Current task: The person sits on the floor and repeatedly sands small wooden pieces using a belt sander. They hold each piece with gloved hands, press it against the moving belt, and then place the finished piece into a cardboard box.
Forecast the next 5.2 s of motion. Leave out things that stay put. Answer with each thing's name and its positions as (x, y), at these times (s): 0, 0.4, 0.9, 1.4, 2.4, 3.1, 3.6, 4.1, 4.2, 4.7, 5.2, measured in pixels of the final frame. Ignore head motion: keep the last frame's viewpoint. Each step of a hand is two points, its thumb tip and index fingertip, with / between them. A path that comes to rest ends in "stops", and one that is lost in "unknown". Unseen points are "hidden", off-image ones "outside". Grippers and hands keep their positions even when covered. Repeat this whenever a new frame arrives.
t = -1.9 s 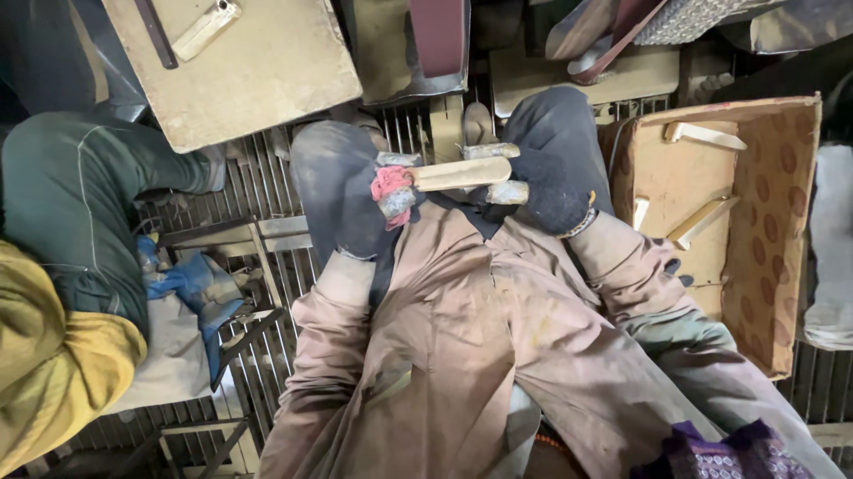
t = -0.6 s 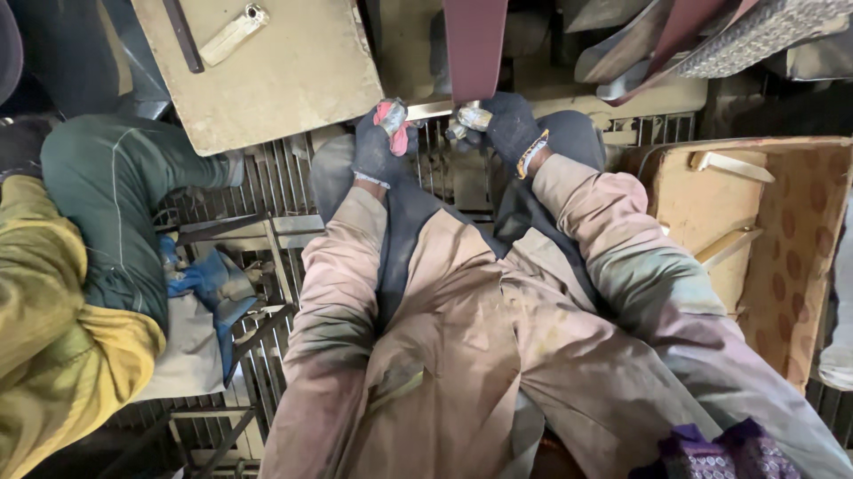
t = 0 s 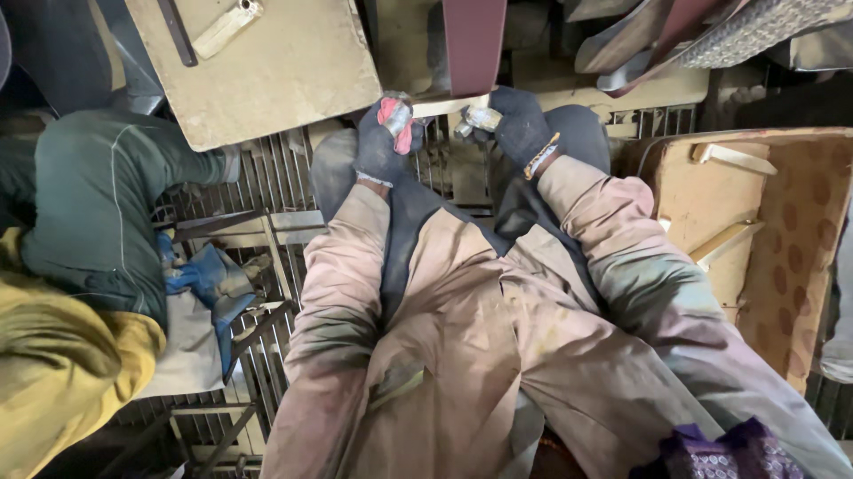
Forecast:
pale gold lever handle piece: (446, 105) (444, 108) (451, 107) (457, 108) (462, 114) (490, 168) (486, 106) (484, 104) (485, 102) (483, 106) (477, 104)
left hand: (402, 112)/(403, 108) (408, 108)/(406, 115) (412, 107)/(404, 113) (413, 107)/(404, 117) (414, 115)/(415, 120) (430, 190)/(429, 182) (438, 118)/(439, 112) (447, 114)/(445, 108) (445, 114)/(448, 112) (434, 112)/(435, 112) (430, 118)/(429, 112)
right hand: (469, 114)/(465, 115) (473, 109)/(470, 113) (479, 110)/(475, 111) (483, 111)/(478, 112) (489, 128)/(484, 123) (518, 186)/(514, 159) (514, 111)/(507, 96) (513, 102)/(508, 93) (514, 99)/(507, 93) (509, 104)/(502, 95) (505, 105)/(498, 86)

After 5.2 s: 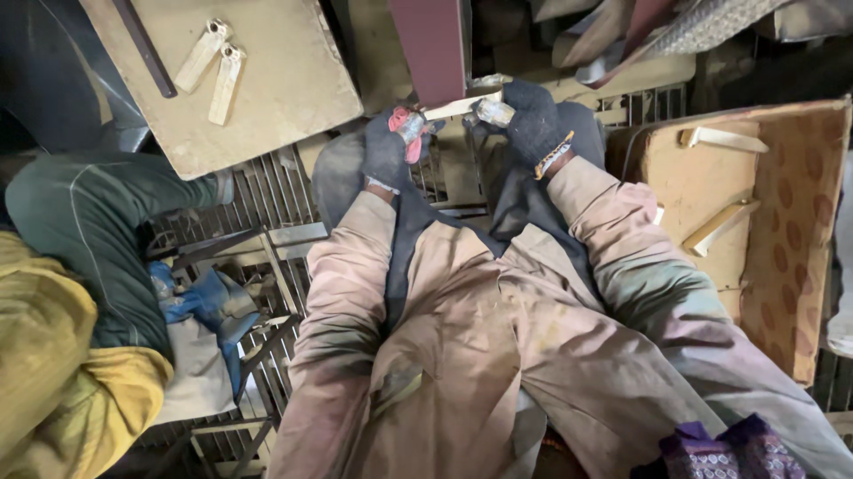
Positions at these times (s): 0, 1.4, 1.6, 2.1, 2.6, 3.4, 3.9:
pale gold lever handle piece: (460, 106) (476, 175) (483, 191) (487, 202) (462, 189) (436, 105) (429, 111)
left hand: (416, 123)/(414, 117) (442, 235)/(436, 216) (455, 256)/(446, 230) (459, 267)/(447, 238) (404, 232)/(402, 212) (385, 118)/(387, 114) (377, 118)/(378, 115)
right hand: (485, 107)/(477, 88) (517, 201)/(494, 165) (519, 225)/(502, 176) (529, 237)/(510, 205) (502, 222)/(480, 182) (459, 108)/(453, 111) (451, 114)/(446, 116)

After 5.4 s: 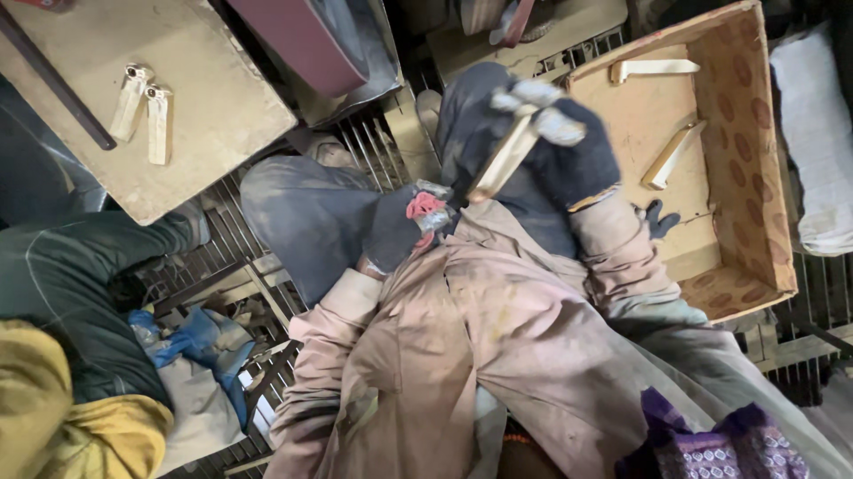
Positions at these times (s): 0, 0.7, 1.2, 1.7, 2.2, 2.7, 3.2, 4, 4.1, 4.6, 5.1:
pale gold lever handle piece: (507, 157) (630, 122) (644, 107) stops
pale gold lever handle piece: (129, 104) (129, 104) (129, 104) (129, 104) (119, 88) (111, 113) (202, 200) (392, 208) (392, 199) (371, 189) (336, 119)
left hand: (434, 215)/(442, 202) (415, 208)/(419, 196) (347, 197)/(343, 182) (136, 155)/(122, 152) (100, 115)/(92, 110) (111, 139)/(105, 138) (181, 245)/(192, 234) (338, 232)/(350, 214) (334, 233)/(344, 214) (325, 224)/(333, 214) (302, 144)/(312, 143)
right hand: (551, 115)/(525, 92) (636, 101)/(634, 80) (410, 147)/(400, 138) (375, 124)/(368, 116) (367, 112)/(363, 98) (370, 114)/(366, 102) (384, 131)/(376, 121) (384, 246)/(366, 219) (377, 233)/(366, 213) (391, 197)/(380, 181) (335, 115)/(335, 119)

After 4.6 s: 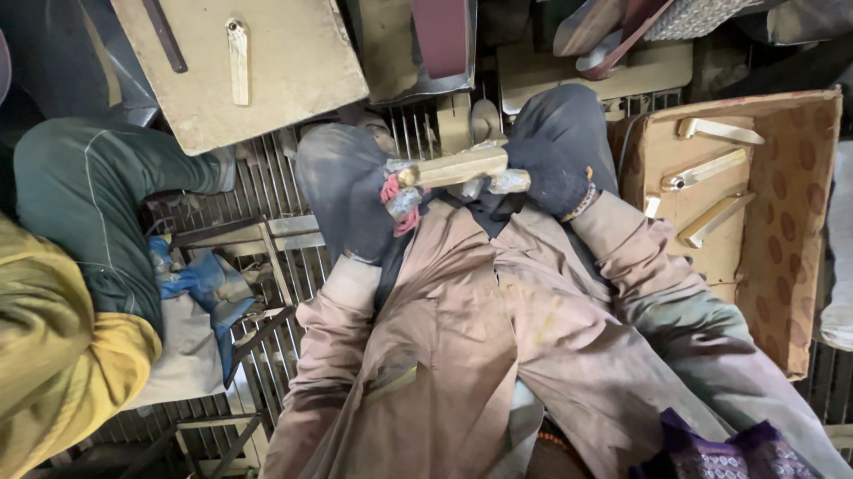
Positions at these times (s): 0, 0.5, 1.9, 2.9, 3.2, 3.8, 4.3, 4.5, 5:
pale gold lever handle piece: (456, 168) (429, 91) (437, 89) (473, 138) (469, 93) (474, 65) (468, 70) (464, 72) (444, 70)
left hand: (406, 189)/(415, 182) (388, 108)/(397, 110) (398, 117)/(401, 110) (428, 168)/(421, 141) (416, 112)/(419, 101) (436, 81)/(436, 75) (424, 86)/(425, 73) (422, 88)/(421, 77) (406, 88)/(407, 77)
right hand: (495, 177)/(485, 160) (453, 85)/(446, 89) (467, 79)/(461, 88) (503, 144)/(495, 135) (504, 92)/(501, 92) (502, 52)/(497, 57) (494, 53)/(488, 57) (489, 54)/(482, 60) (474, 55)/(469, 60)

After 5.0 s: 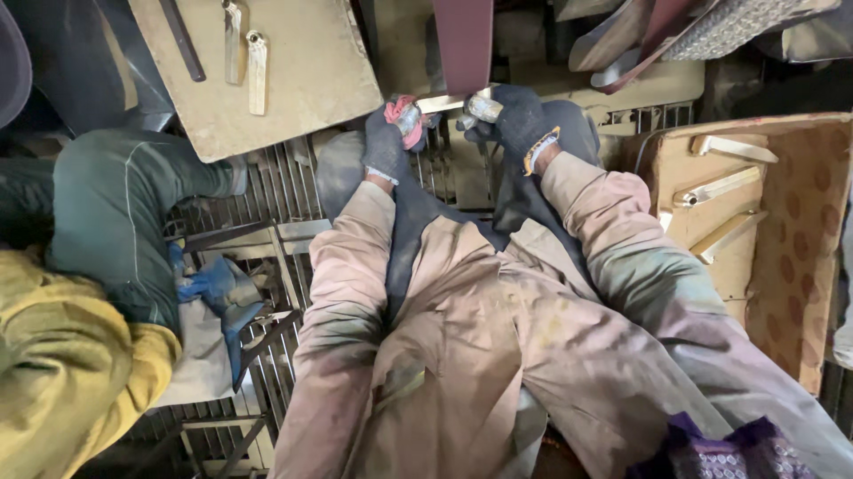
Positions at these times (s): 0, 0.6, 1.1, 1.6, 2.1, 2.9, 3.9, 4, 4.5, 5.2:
pale gold lever handle piece: (444, 102) (447, 159) (432, 118) (433, 112) (432, 108) (441, 105) (450, 108) (447, 108) (454, 108) (462, 110)
left hand: (406, 116)/(407, 105) (398, 179)/(399, 169) (391, 128)/(391, 116) (392, 117)/(395, 112) (395, 116)/(396, 109) (399, 111)/(398, 100) (407, 116)/(405, 105) (409, 116)/(407, 105) (412, 118)/(410, 108) (416, 117)/(415, 106)
right hand: (473, 99)/(469, 102) (486, 173)/(483, 159) (454, 124)/(451, 122) (453, 115)/(455, 123) (454, 109)/(455, 119) (462, 106)/(460, 107) (472, 111)/(469, 112) (471, 109)/(468, 110) (478, 109)/(474, 107) (482, 110)/(478, 109)

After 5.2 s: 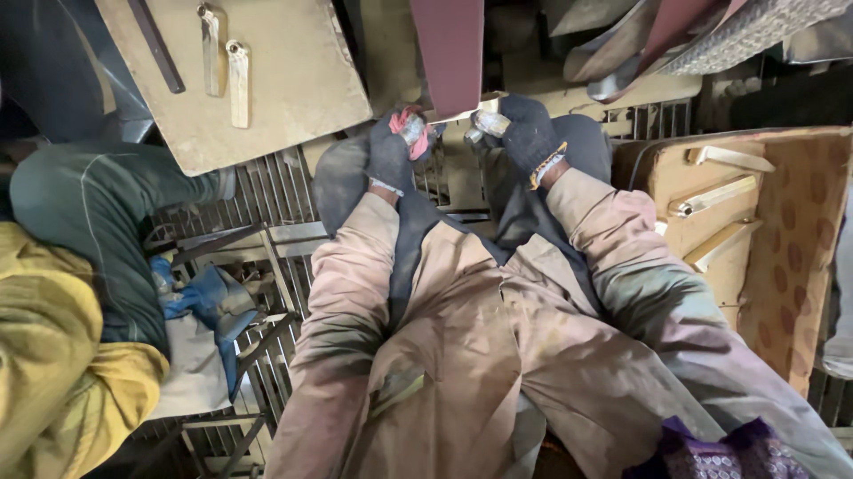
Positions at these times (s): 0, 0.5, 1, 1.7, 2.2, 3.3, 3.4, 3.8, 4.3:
pale gold lever handle piece: (460, 113) (472, 144) (480, 114) (477, 105) (475, 105) (474, 132) (483, 157) (512, 204) (508, 209)
left hand: (413, 119)/(412, 109) (422, 169)/(424, 150) (431, 135)/(431, 122) (432, 106)/(430, 89) (428, 115)/(423, 99) (438, 163)/(434, 146) (446, 202)/(438, 184) (472, 246)/(459, 237) (452, 248)/(443, 232)
right hand: (480, 116)/(477, 114) (502, 158)/(498, 148) (505, 129)/(499, 114) (504, 97)/(500, 100) (498, 106)/(493, 102) (498, 137)/(500, 138) (521, 162)/(536, 152) (551, 215)/(536, 178) (543, 222)/(531, 177)

